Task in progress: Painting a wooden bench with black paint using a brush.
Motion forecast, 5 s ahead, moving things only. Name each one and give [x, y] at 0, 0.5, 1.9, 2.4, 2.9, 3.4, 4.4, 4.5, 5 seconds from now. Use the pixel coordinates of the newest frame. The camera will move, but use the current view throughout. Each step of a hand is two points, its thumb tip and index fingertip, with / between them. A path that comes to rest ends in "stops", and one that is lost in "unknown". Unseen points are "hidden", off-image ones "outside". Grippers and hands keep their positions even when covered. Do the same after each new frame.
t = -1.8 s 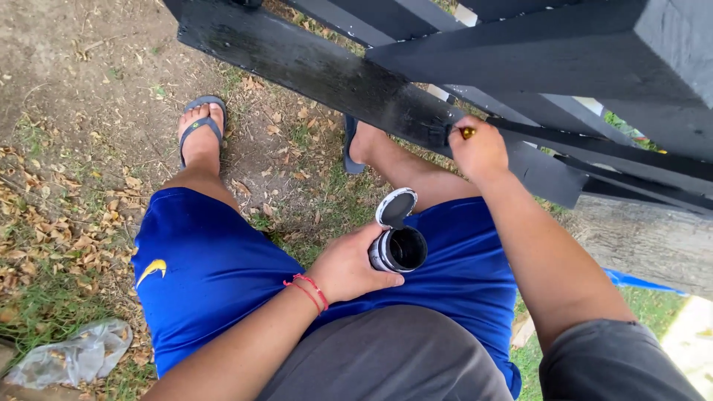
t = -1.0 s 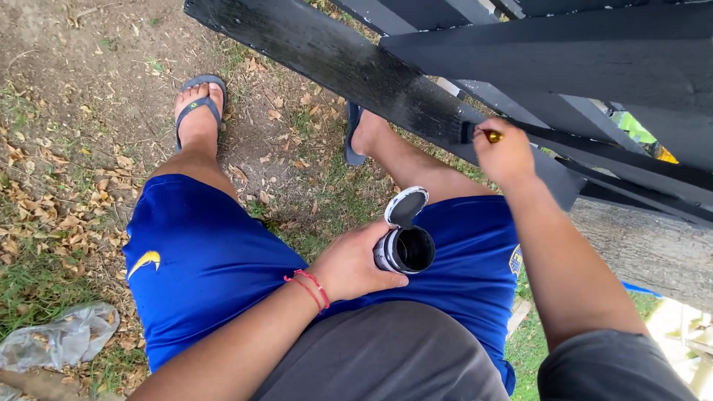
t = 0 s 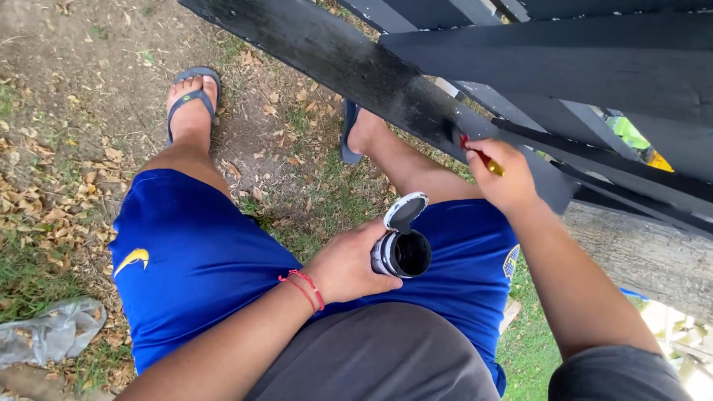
paintbrush with red and yellow handle: [471, 148] [444, 156] [440, 150] [441, 161] [459, 145] [460, 147] [422, 165] [446, 152] [433, 131]
right hand: [467, 156]/[463, 148] [441, 162]/[438, 158] [439, 157]/[435, 150] [440, 172]/[438, 165] [454, 160]/[449, 150] [455, 142]/[447, 143] [425, 167]/[417, 166] [448, 154]/[438, 154] [434, 140]/[429, 135]

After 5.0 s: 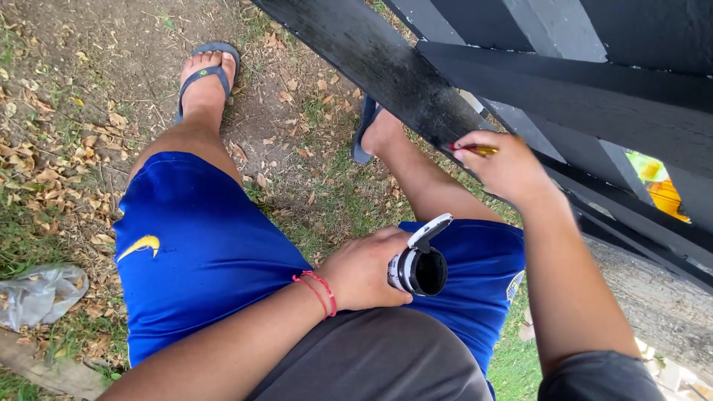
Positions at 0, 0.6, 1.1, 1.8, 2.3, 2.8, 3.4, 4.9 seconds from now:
paintbrush with red and yellow handle: [462, 147] [471, 137] [469, 130] [483, 125] [506, 144] [431, 100] [514, 159] [487, 146]
right hand: [462, 157]/[456, 150] [475, 130]/[461, 135] [477, 129]/[468, 125] [494, 123]/[487, 119] [514, 138]/[511, 138] [442, 98]/[436, 90] [527, 163]/[525, 159] [483, 150]/[488, 155]

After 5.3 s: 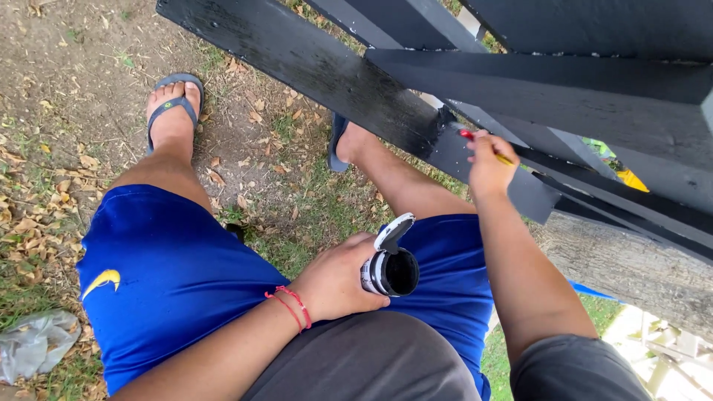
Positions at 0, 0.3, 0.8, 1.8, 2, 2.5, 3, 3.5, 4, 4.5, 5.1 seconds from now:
paintbrush with red and yellow handle: [472, 137] [452, 139] [457, 134] [466, 140] [460, 141] [478, 141] [474, 154] [464, 174] [472, 178] [476, 166] [478, 153]
right hand: [479, 133]/[474, 141] [460, 140]/[456, 144] [474, 128]/[464, 135] [463, 140]/[465, 141] [458, 142]/[457, 142] [491, 129]/[478, 137] [486, 139]/[473, 149] [476, 163]/[465, 168] [484, 166]/[474, 172] [481, 153]/[476, 161] [488, 149]/[478, 153]

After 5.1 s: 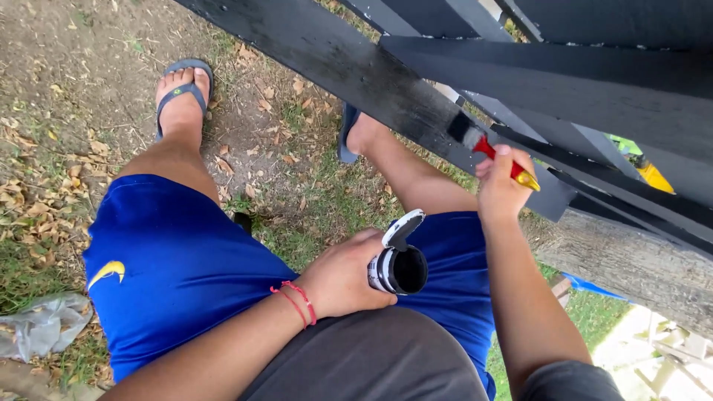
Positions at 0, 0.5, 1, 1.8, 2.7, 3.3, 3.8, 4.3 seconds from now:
paintbrush with red and yellow handle: [489, 150] [487, 165] [482, 165] [505, 153] [532, 227] outside outside hidden
flip-top jar of black paint: [398, 270] [398, 266] [396, 270] [397, 269] [392, 296] outside hidden hidden
left hand: [395, 302]/[393, 248] [397, 299]/[393, 244] [395, 301]/[393, 246] [392, 302]/[392, 256] [395, 309]/[412, 265] outside unknown
right hand: [500, 147]/[488, 151] [491, 161]/[493, 160] [480, 163]/[479, 163] [507, 145]/[502, 151] [541, 240]/[535, 230] outside [676, 229]/[635, 206] unknown

